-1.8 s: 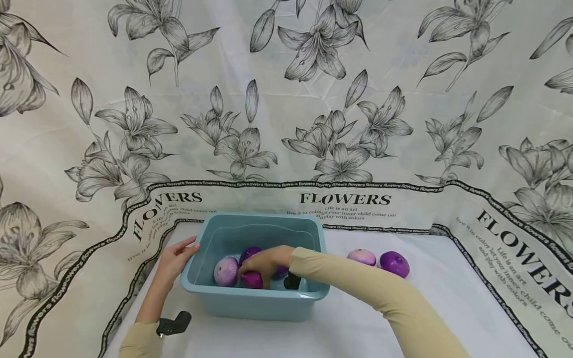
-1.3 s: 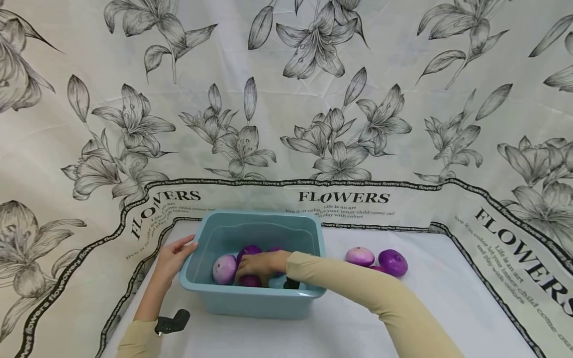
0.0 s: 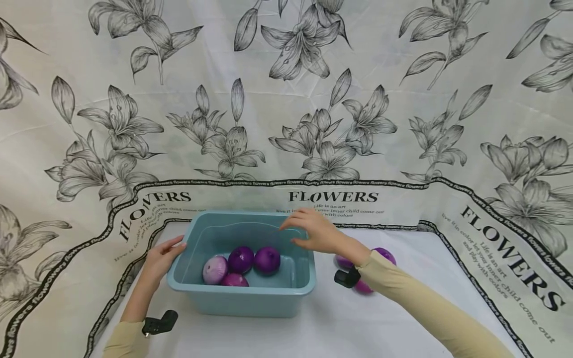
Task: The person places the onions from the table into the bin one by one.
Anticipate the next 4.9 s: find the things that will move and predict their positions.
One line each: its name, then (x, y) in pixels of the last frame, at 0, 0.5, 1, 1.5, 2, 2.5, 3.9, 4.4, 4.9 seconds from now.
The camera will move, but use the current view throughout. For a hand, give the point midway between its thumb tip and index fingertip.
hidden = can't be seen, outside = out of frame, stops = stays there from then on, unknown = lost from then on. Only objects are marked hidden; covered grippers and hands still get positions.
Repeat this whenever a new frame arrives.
magenta onion: (364, 285) (364, 285) (364, 285) (364, 285) (367, 275) (362, 280) (352, 273) (342, 244) (303, 231)
right hand: (294, 235) (331, 229) (359, 248) (370, 267) (365, 274) (358, 279) (351, 273) (340, 246) (305, 238)

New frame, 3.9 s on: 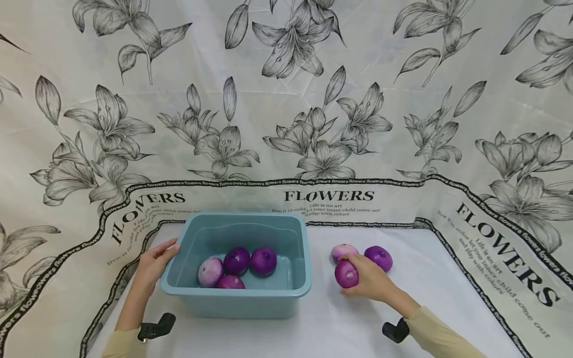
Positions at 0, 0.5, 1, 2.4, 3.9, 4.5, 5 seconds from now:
magenta onion: (347, 273) (337, 245) (298, 232) (239, 271) (245, 279) stops
right hand: (348, 272) (336, 245) (300, 239) (252, 276) (271, 218) (319, 205) (350, 225)

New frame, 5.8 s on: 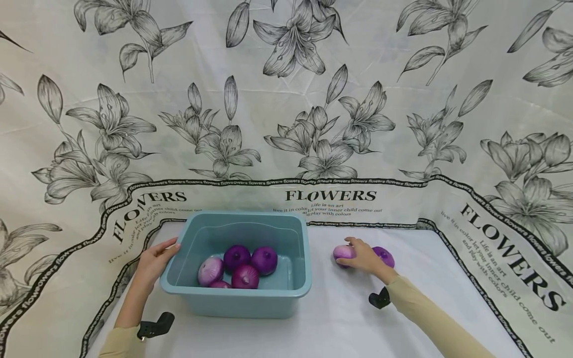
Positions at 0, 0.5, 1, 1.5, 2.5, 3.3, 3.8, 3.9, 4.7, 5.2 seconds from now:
pale pink onion: (345, 256) (340, 258) (336, 258) (333, 259) (332, 236) (277, 210) (248, 235) (247, 238) (248, 248) (251, 251)
right hand: (349, 249) (347, 256) (339, 255) (336, 258) (335, 235) (279, 211) (251, 238) (251, 242) (252, 245) (268, 221)

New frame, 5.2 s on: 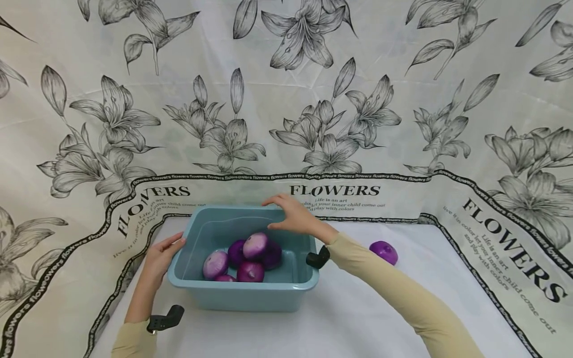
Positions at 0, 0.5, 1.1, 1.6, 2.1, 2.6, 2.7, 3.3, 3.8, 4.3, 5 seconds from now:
dark purple onion: (383, 253) (383, 253) (383, 253) (383, 253) (385, 252) (379, 254) (378, 254) (380, 251) (378, 231) (350, 209) (272, 199)
right hand: (274, 216) (312, 205) (360, 213) (381, 234) (384, 241) (378, 250) (377, 251) (379, 251) (377, 230) (348, 208) (272, 200)

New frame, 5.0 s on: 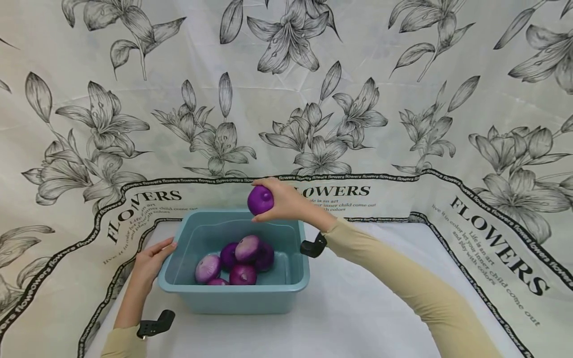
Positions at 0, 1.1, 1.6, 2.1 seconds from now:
dark purple onion: (261, 201) (222, 260) (224, 268) (224, 268)
right hand: (262, 202) (226, 253) (244, 235) (288, 224)

